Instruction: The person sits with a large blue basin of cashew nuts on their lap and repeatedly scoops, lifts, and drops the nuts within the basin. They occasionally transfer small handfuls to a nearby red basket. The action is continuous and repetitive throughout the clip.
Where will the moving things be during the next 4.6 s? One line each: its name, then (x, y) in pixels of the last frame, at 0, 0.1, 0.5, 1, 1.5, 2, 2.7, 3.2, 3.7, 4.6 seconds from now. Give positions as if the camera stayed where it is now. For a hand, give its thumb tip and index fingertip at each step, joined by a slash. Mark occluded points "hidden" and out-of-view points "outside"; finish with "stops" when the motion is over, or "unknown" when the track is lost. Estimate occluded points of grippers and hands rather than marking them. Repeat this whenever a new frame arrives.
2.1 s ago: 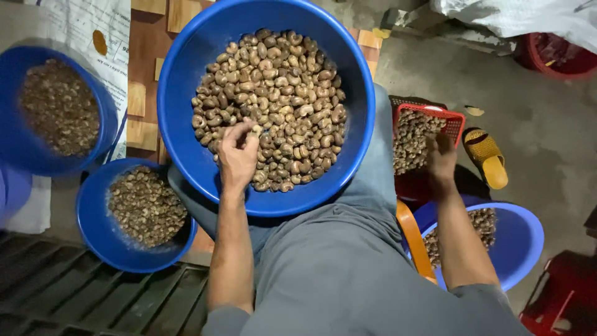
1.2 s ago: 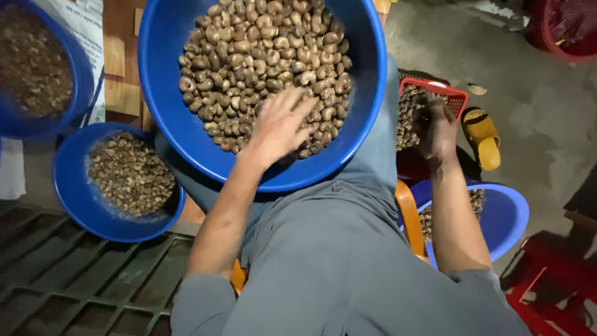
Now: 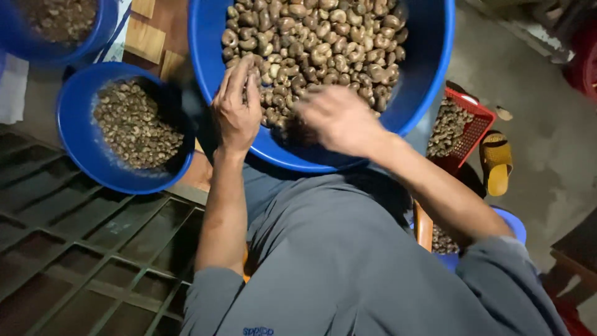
left hand: (251, 76)/(252, 58) (242, 76)/(244, 56) (245, 79)/(252, 64) (289, 105)/(294, 102) (290, 113)/(302, 109) (292, 113)/(293, 114) (293, 120)/(298, 106) (279, 80)/(281, 84) (288, 86)/(291, 81) (293, 86)/(292, 80)
right hand: (310, 120)/(295, 104) (291, 134)/(265, 117) (335, 85)/(292, 70) (359, 98)/(351, 55) (358, 99)/(349, 57) (317, 116)/(316, 111) (325, 99)/(319, 95) (310, 111)/(308, 106) (333, 90)/(321, 90) (325, 96)/(327, 89)

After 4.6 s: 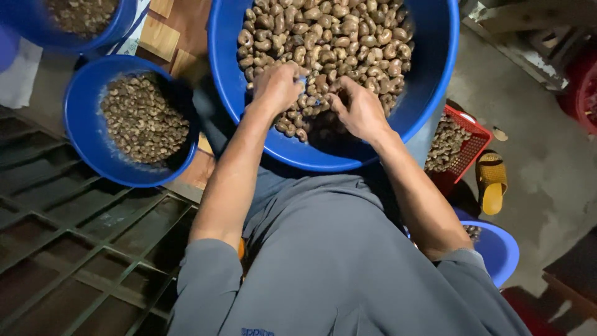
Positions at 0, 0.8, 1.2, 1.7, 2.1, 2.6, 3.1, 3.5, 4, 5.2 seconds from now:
handful of cashew nuts: (343, 97) (327, 97) (300, 83) (338, 67) (350, 60) (339, 69) (339, 61) (314, 58) (333, 63) (341, 52)
left hand: (302, 87)/(301, 81) (267, 40)/(278, 39) (280, 58)/(281, 62) (276, 88)/(283, 68) (287, 83)/(298, 80) (294, 86)/(291, 87) (284, 87)/(297, 75) (298, 77)/(292, 73) (264, 41)/(277, 46) (284, 74)/(278, 73)
right hand: (332, 96)/(334, 91) (319, 100)/(320, 93) (287, 82)/(294, 73) (333, 51)/(322, 47) (354, 22)/(342, 41) (331, 63)/(327, 46) (333, 52)/(331, 28) (316, 66)/(300, 32) (325, 35)/(327, 46) (327, 39)/(326, 39)

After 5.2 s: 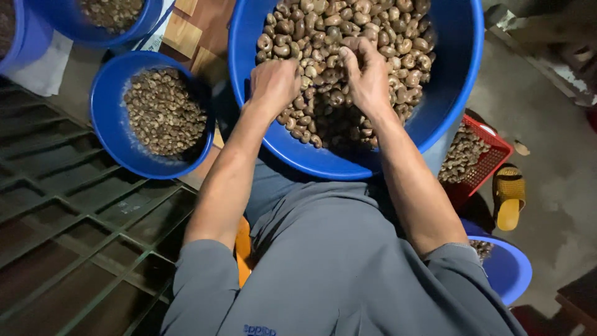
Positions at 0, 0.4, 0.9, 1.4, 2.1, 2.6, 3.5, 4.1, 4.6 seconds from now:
handful of cashew nuts: (357, 62) (352, 63) (334, 66) (326, 58) (366, 66) (307, 103) (370, 71) (398, 74) (390, 76)
left hand: (299, 79)/(293, 78) (300, 70)/(307, 59) (271, 43)/(281, 47) (288, 52)/(290, 66) (298, 72)/(298, 64) (264, 36)/(281, 44) (305, 96)/(306, 98) (308, 91)/(309, 91) (317, 103)/(318, 106)
right hand: (343, 48)/(343, 47) (339, 52)/(342, 60) (335, 64)/(326, 52) (319, 60)/(320, 56) (364, 29)/(362, 43) (295, 101)/(292, 99) (378, 41)/(351, 58) (400, 44)/(392, 44) (383, 57)/(381, 67)

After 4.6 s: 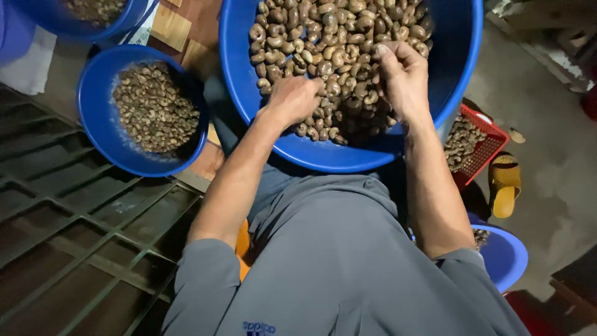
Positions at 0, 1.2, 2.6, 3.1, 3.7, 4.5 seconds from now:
handful of cashew nuts: (387, 67) (387, 68) (358, 63) (357, 70) (337, 130) (380, 136)
left hand: (313, 96)/(314, 99) (331, 84)/(340, 74) (299, 79)/(307, 74) (300, 80)/(307, 79) (320, 84)/(320, 83) (391, 136)/(396, 124)
right hand: (380, 47)/(377, 57) (377, 60)/(382, 60) (355, 64)/(357, 48) (348, 80)/(353, 56) (350, 113)/(340, 128) (385, 89)/(361, 93)

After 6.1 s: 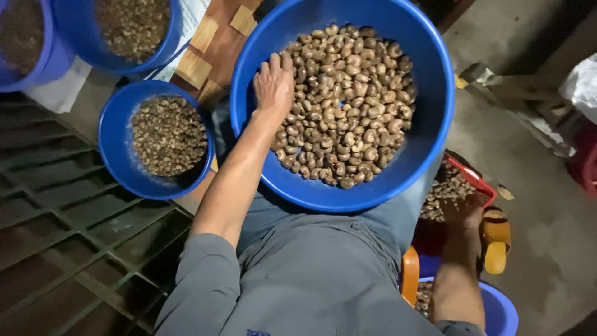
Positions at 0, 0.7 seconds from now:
left hand: (285, 69)/(283, 55) (290, 68)/(293, 47)
right hand: (469, 193)/(461, 183) (436, 182)/(440, 173)

